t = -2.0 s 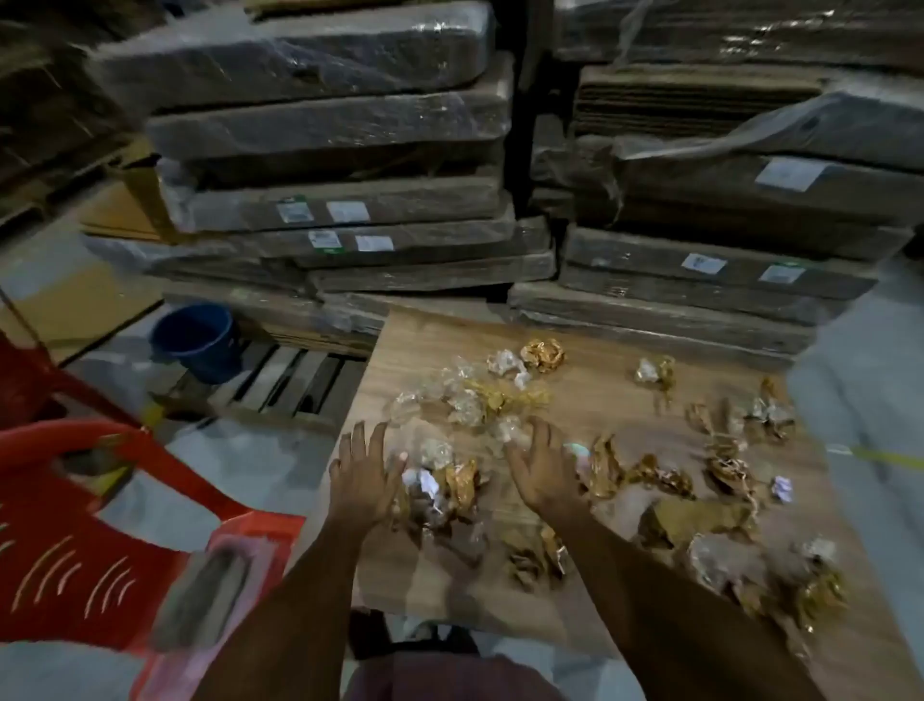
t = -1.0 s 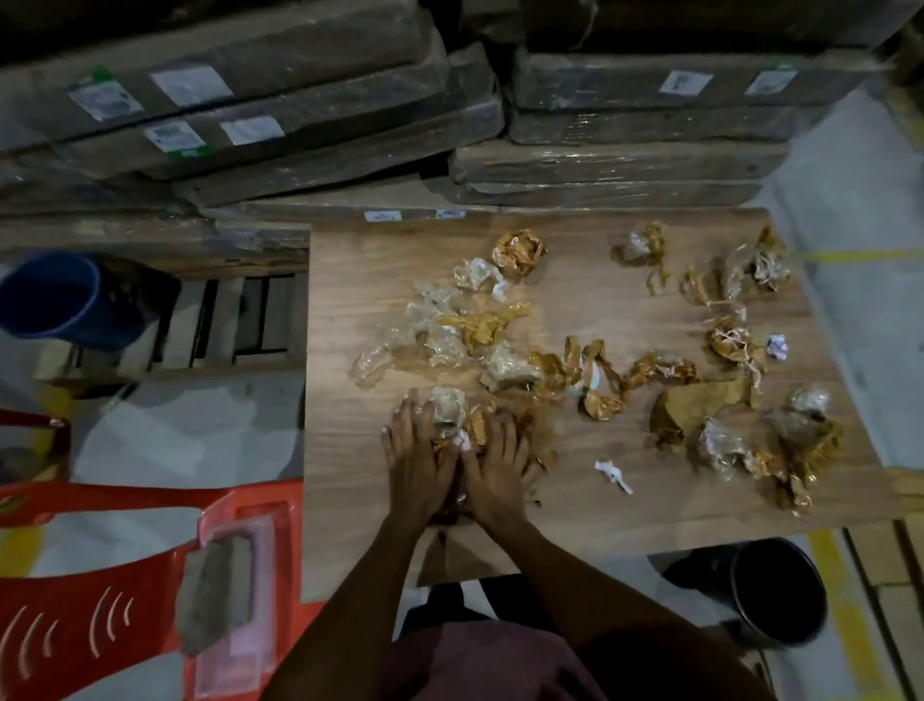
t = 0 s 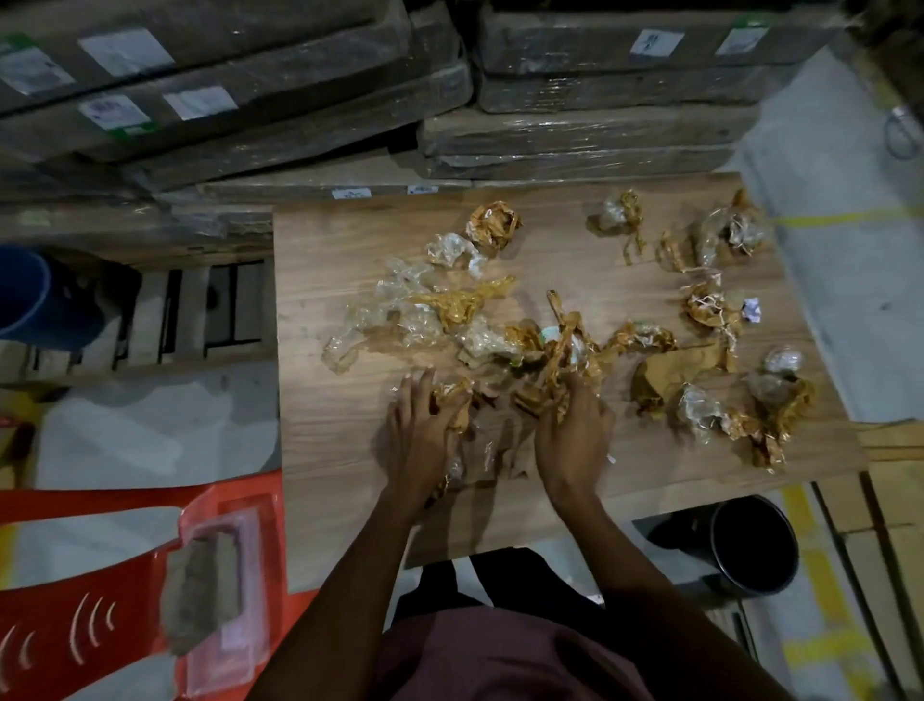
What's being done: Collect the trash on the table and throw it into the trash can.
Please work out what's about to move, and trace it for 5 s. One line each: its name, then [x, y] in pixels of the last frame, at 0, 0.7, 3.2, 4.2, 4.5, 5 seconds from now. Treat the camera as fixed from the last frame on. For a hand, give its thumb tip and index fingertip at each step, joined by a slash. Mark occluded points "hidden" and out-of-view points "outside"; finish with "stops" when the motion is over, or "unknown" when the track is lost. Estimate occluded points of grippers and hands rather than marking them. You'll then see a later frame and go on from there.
bunch of crumpled tape, plastic and white paper: [445, 419] [440, 430] [842, 557] [759, 530] [747, 529] [747, 529]
left hand: [446, 429]/[464, 391] [441, 427]/[441, 414] outside/[914, 566] [807, 546]/[798, 541] [882, 550]/[867, 544] [900, 462]/[899, 461]
right hand: [554, 409]/[566, 377] [456, 408]/[461, 375] [912, 586]/[875, 564] [813, 565]/[793, 556] [879, 574]/[858, 565] outside/[912, 508]

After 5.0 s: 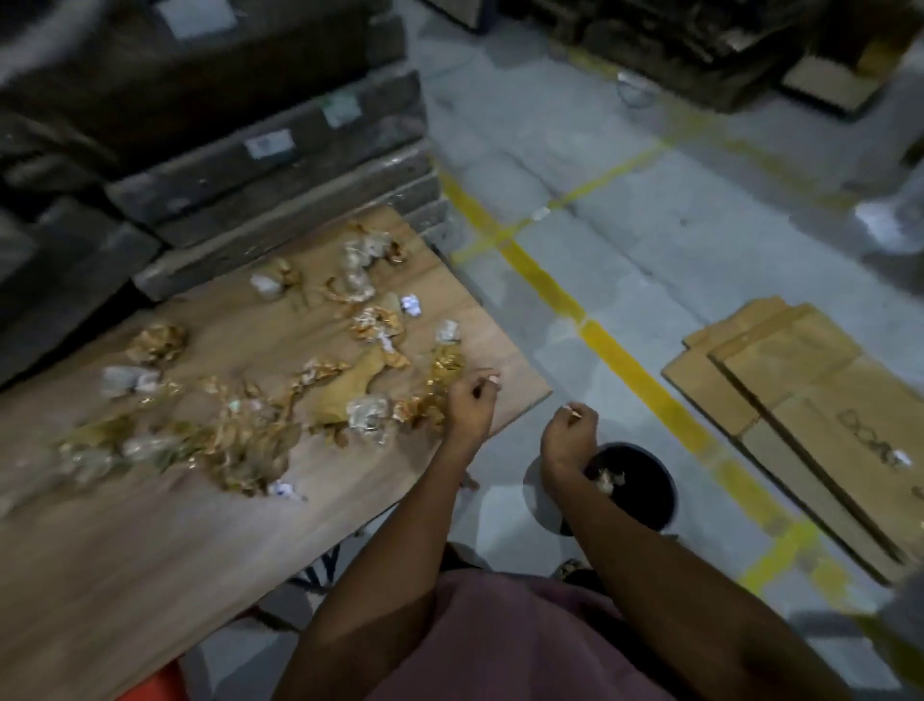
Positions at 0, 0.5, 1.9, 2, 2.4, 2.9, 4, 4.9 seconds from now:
bunch of clear plastic film and yellow tape: [94, 451] [94, 451] [96, 443] [101, 441] [101, 442] [78, 460] [238, 404] [625, 433]
left hand: [492, 383]/[499, 381] [249, 405]/[263, 400] [42, 447]/[21, 449] [60, 450]/[36, 440] [46, 447]/[61, 432] [19, 467]/[19, 470] [182, 414]/[191, 394] [585, 372]/[602, 400]
right hand: [569, 413]/[569, 409] [358, 376]/[365, 361] [68, 411]/[128, 394] [63, 410]/[124, 393] [50, 436]/[87, 422] [12, 468]/[41, 435] [205, 403]/[235, 383] [670, 438]/[670, 443]

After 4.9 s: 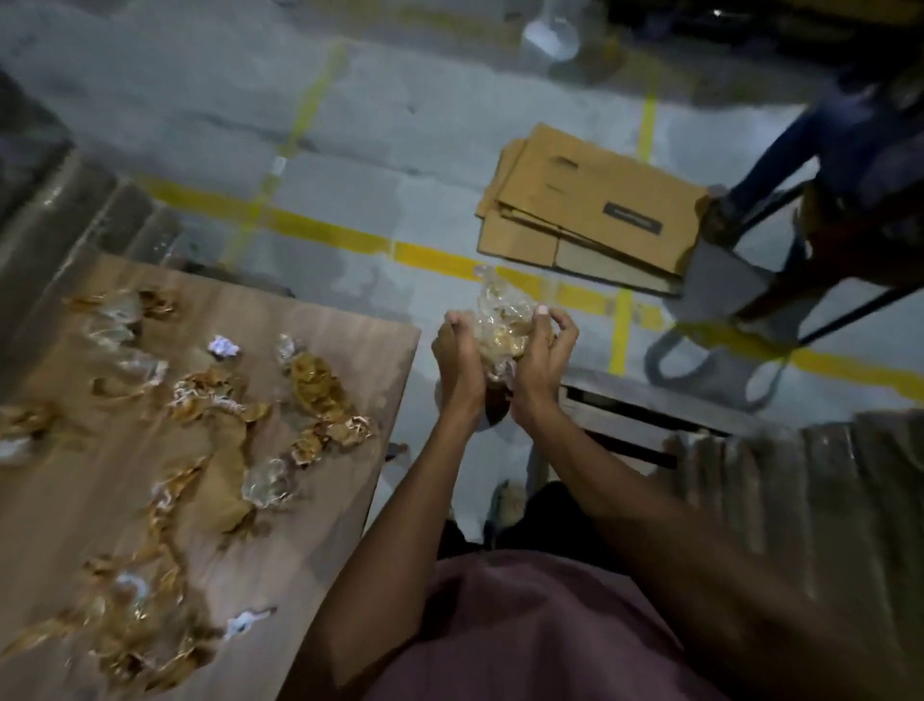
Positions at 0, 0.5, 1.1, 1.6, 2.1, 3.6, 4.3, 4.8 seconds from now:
bunch of clear plastic film and yellow tape: [501, 327] [533, 351] [520, 367] [512, 366] stops
bunch of tangled brown tape strips: [144, 614] [144, 614] [144, 614] [144, 614] [144, 614] [144, 614] [131, 630] [130, 674]
left hand: [446, 303]/[469, 313] [529, 302]/[543, 319] [503, 327]/[497, 337] [523, 312]/[525, 318] [458, 346]/[457, 342] outside [12, 660]/outside outside
right hand: [539, 309]/[538, 312] [565, 315]/[553, 332] [554, 334]/[541, 338] [554, 309]/[546, 320] [506, 319]/[499, 322] outside/[28, 563] [8, 637]/[53, 574] outside/[75, 651]

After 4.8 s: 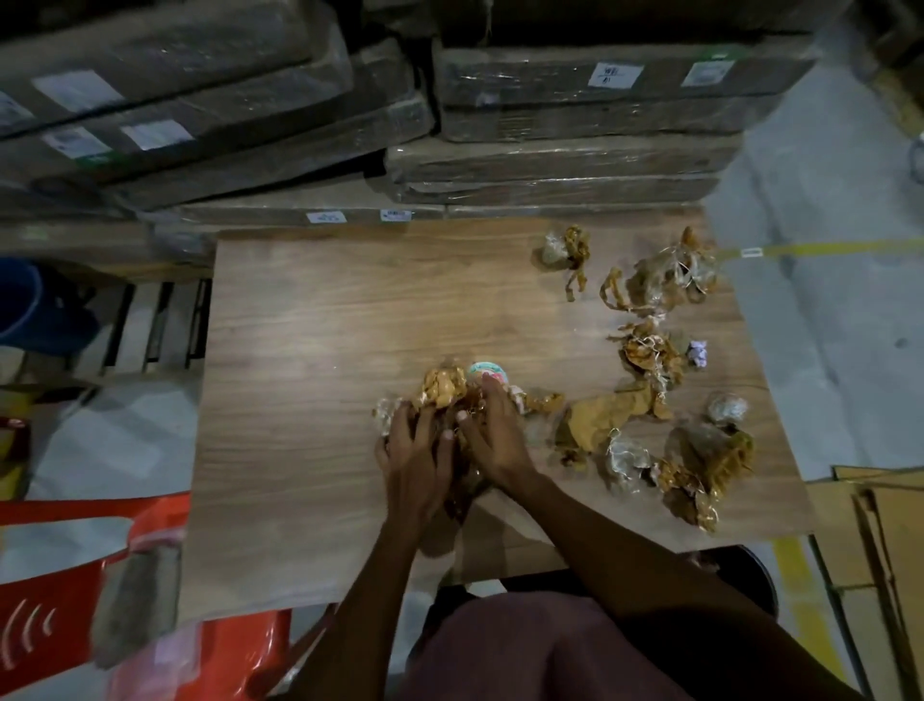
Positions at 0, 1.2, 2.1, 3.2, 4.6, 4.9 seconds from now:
bunch of tangled brown tape strips: [455, 419] [449, 419] [423, 379] outside [744, 600] [743, 595]
left hand: [444, 431]/[433, 410] [424, 426]/[422, 396] [412, 382]/[403, 360] outside [791, 615]/[759, 580] [772, 614]/[765, 598]
right hand: [461, 408]/[472, 380] [444, 441]/[468, 405] [423, 392]/[440, 362] outside [814, 636]/[783, 634] [811, 640]/[773, 610]

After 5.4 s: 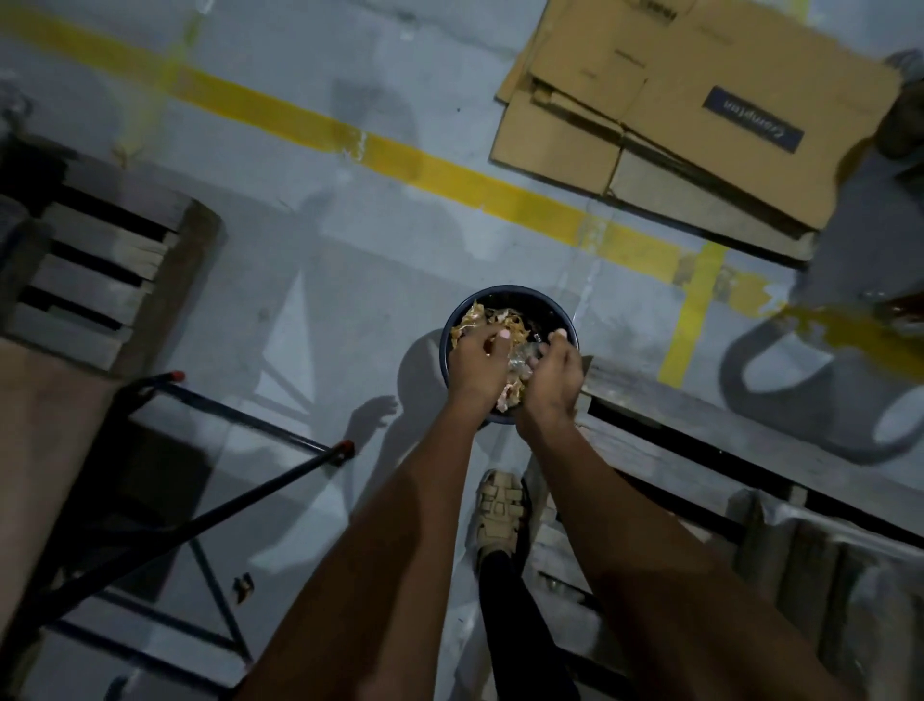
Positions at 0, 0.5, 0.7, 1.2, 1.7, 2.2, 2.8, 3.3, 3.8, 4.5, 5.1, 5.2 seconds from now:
left hand: [502, 332]/[504, 329] [293, 528]/[324, 499] outside outside outside outside outside outside outside outside outside outside
right hand: [557, 335]/[539, 339] [434, 440]/[422, 430] outside unknown

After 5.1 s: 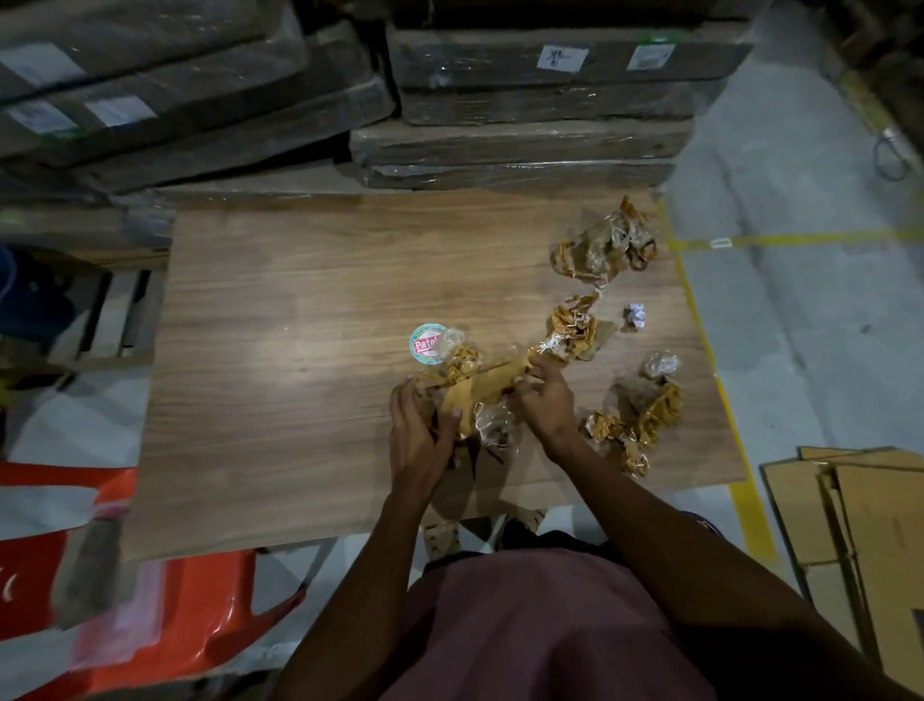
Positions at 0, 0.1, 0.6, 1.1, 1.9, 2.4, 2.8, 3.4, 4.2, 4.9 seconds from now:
bunch of brown paper and plastic scraps: [479, 387] [481, 387] [481, 381] [482, 378] [456, 386] [443, 391] [432, 389] [425, 366] [650, 446] [867, 612]
brown tape wad with white string: [572, 328] [572, 328] [598, 327] stops
left hand: [455, 408]/[414, 380] [472, 416]/[429, 378] [481, 431]/[466, 401] [494, 415]/[468, 391] [397, 374]/[384, 366] [412, 384]/[395, 360] [422, 378]/[414, 351] [387, 339]/[416, 339] [631, 374]/[660, 410] [847, 541]/[869, 586]
right hand: [517, 379]/[528, 359] [526, 385]/[532, 361] [545, 383]/[546, 375] [515, 401]/[528, 362] [462, 420]/[495, 350] [457, 363]/[473, 332] [437, 369]/[436, 347] [419, 351]/[413, 342] [672, 417]/[635, 407] [869, 595]/[849, 579]

